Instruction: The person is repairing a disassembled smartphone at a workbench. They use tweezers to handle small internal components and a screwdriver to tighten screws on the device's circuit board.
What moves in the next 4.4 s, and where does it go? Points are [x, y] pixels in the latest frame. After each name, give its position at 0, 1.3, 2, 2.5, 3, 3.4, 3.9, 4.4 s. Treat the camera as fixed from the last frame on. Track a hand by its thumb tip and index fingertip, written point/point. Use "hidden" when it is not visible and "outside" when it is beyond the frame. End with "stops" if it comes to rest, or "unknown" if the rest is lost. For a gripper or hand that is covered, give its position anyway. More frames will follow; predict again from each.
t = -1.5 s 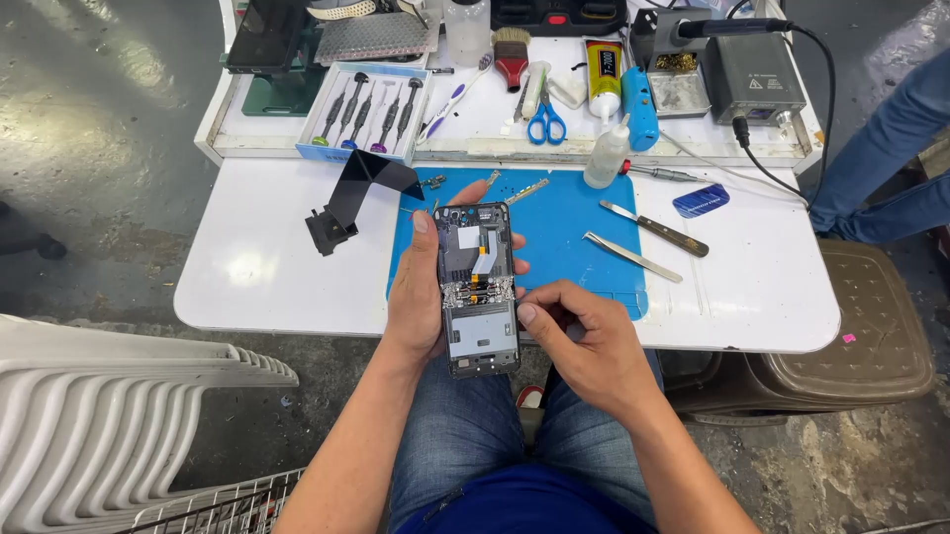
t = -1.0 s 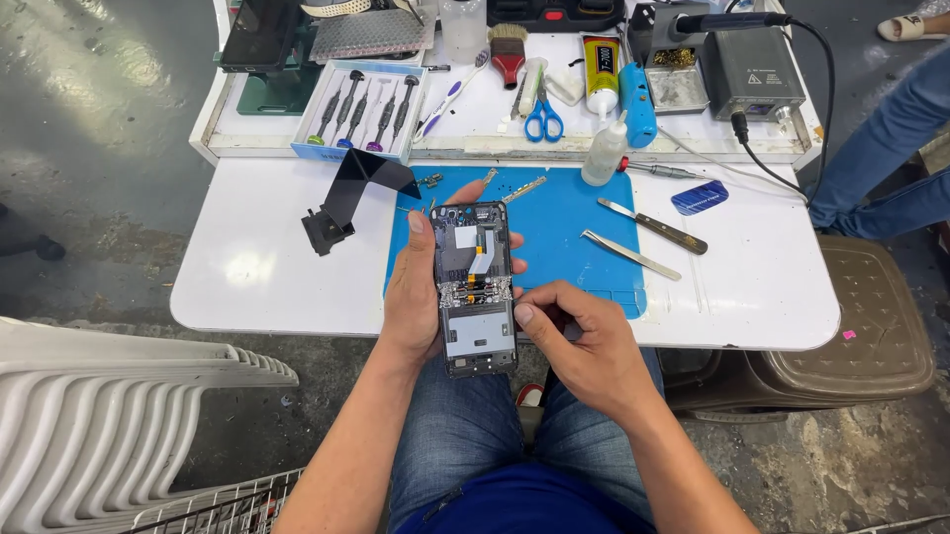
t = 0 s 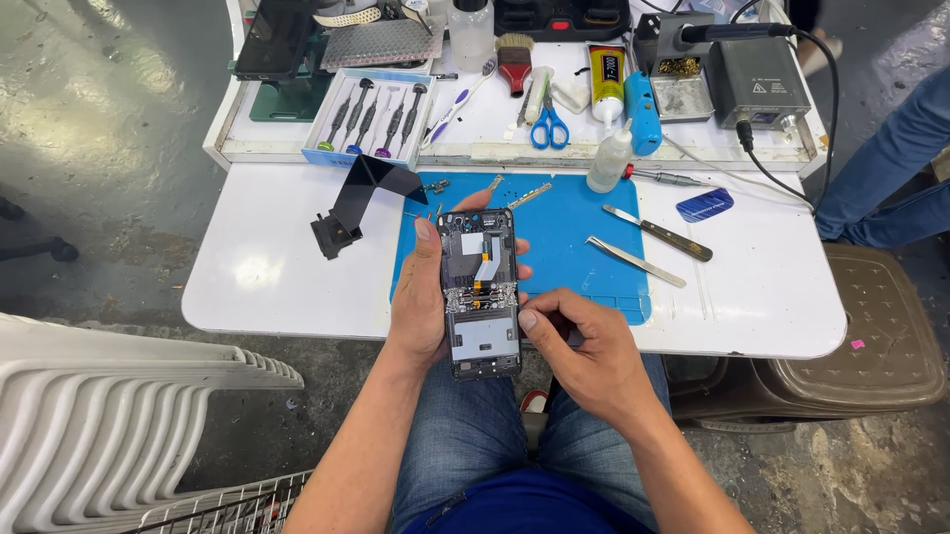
left hand: [415, 220]/[489, 192] [407, 236]/[457, 184] [416, 261]/[470, 212] [427, 258]/[484, 218] [432, 257]/[485, 216] [432, 261]/[484, 216] [408, 261]/[467, 214] [416, 267]/[469, 220]
right hand: [527, 311]/[515, 323] [527, 311]/[520, 285] [516, 315]/[524, 285] [499, 333]/[478, 308] [495, 330]/[483, 305] [491, 330]/[480, 322] [480, 349]/[481, 313] [470, 357]/[461, 338]

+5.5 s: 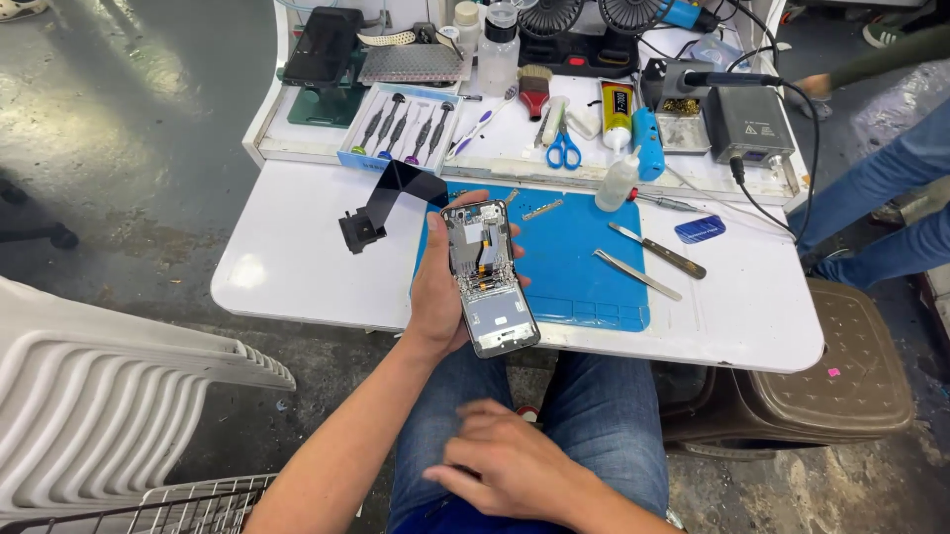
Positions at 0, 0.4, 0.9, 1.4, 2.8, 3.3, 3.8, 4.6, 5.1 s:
disassembled folding smartphone: [487, 277] [492, 282] [538, 261] [575, 274] [540, 253] [539, 254] [539, 254] [572, 272] [572, 277]
left hand: [436, 216]/[488, 196] [434, 226]/[490, 196] [556, 298]/[505, 205] [582, 314]/[560, 238] [513, 252]/[551, 238] [518, 254]/[552, 241] [529, 249]/[561, 245] [571, 317]/[557, 250] [568, 319]/[557, 251]
right hand: [427, 476]/[470, 473] [525, 275]/[525, 263] [593, 253]/[576, 227] [626, 252]/[618, 244] [554, 258]/[552, 250] [555, 254]/[558, 252] [551, 259]/[550, 255] [566, 297]/[569, 271] [582, 277]/[578, 263]

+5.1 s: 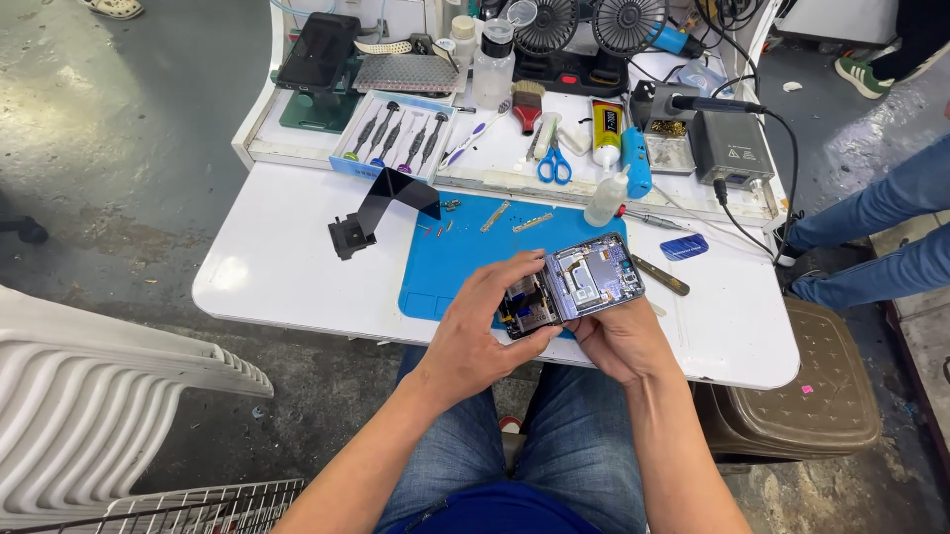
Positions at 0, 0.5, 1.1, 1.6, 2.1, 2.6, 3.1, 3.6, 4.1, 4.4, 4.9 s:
disassembled folding smartphone: [558, 288] [555, 287] [549, 284] [521, 264] [525, 264] [521, 263] [526, 263] stops
left hand: [554, 330]/[545, 262] [554, 333]/[533, 252] [550, 325]/[532, 250] [488, 261]/[526, 266] [492, 251]/[532, 270] stops
right hand: [568, 288]/[564, 275] [576, 288]/[565, 274] [582, 287]/[565, 273] [534, 273]/[539, 257] [541, 257]/[544, 255] [544, 258]/[543, 254] [573, 254]/[571, 232] stops

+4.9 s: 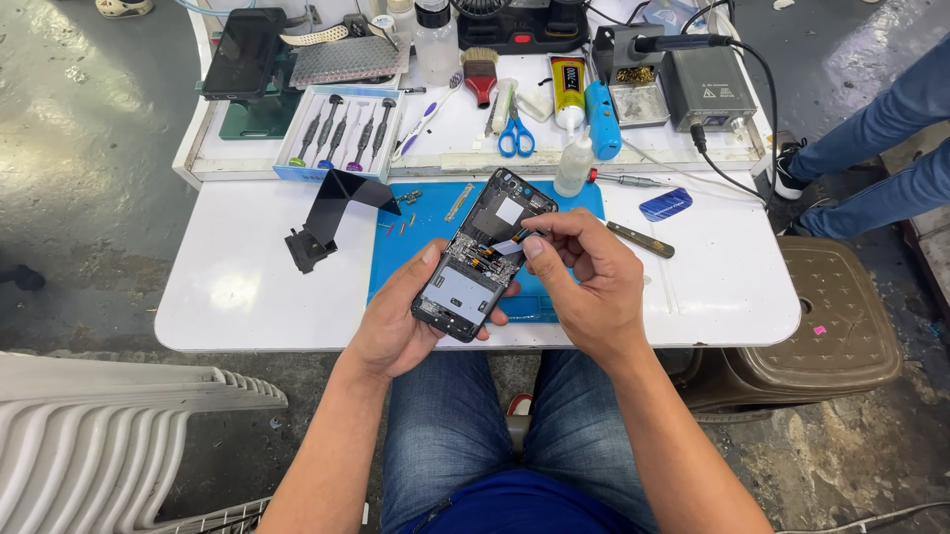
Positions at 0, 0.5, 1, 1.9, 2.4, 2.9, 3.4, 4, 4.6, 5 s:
right hand: [533, 242]/[528, 221] [534, 241]/[529, 222] [535, 243]/[530, 224] [540, 242]/[532, 226] [534, 232]/[540, 196] [532, 247]/[551, 215] [519, 261]/[535, 245] [529, 245]/[547, 215] [528, 242]/[544, 207] [528, 241]/[544, 208]

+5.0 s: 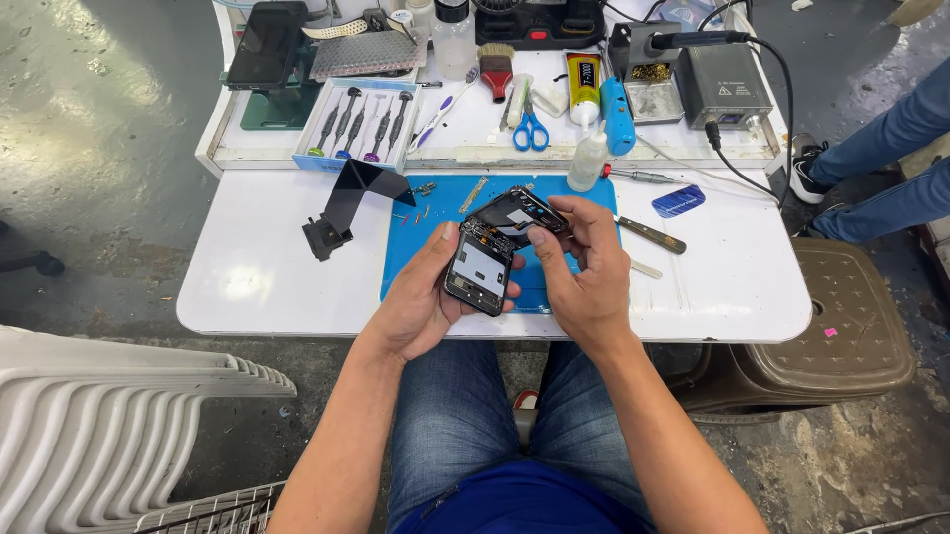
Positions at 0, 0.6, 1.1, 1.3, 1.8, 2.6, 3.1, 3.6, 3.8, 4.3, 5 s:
disassembled folding smartphone: [494, 242] [496, 244] [495, 245] [494, 245] [505, 248] [505, 250] [501, 248] [494, 251] [491, 254] [485, 259] [510, 251]
left hand: [454, 228]/[495, 235] [457, 228]/[501, 232] [458, 227]/[502, 232] [460, 230]/[504, 233] [461, 236]/[512, 244] [465, 236]/[517, 248] [459, 237]/[506, 241] [457, 237]/[503, 237] [457, 235]/[500, 236] [457, 235]/[500, 236] [466, 239]/[516, 248]
right hand: [542, 233]/[558, 200] [544, 235]/[560, 203] [541, 233]/[554, 208] [544, 233]/[555, 207] [561, 229]/[575, 196] [550, 231]/[560, 191] [549, 237]/[565, 202] [539, 245]/[559, 228] [536, 254]/[552, 243] [520, 259]/[534, 260] [562, 228]/[572, 196]

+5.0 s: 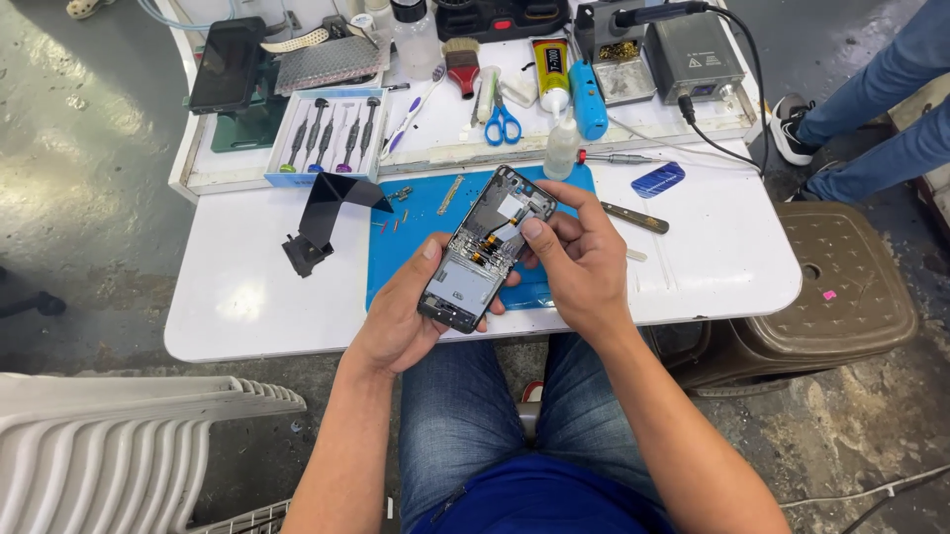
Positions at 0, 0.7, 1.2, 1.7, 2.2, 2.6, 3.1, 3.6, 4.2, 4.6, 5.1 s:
disassembled folding smartphone: [484, 251] [480, 248] [473, 250] [467, 257] [478, 248] [506, 262] [499, 241] [507, 237] [504, 240] [502, 238] [459, 228]
left hand: [435, 245]/[489, 247] [432, 243]/[485, 246] [431, 241]/[479, 240] [427, 238]/[470, 241] [438, 245]/[472, 252] [513, 317]/[472, 230] [515, 279]/[459, 226] [500, 292]/[482, 256] [499, 292]/[478, 280] [504, 292]/[477, 260] [418, 244]/[464, 213]
right hand: [534, 222]/[541, 188] [530, 229]/[540, 201] [518, 243]/[536, 231] [504, 249]/[517, 249] [529, 227]/[534, 215] [533, 223]/[531, 181] [518, 235]/[515, 226] [532, 227]/[525, 199] [529, 231]/[522, 195] [526, 234]/[519, 202] [539, 236]/[544, 189]

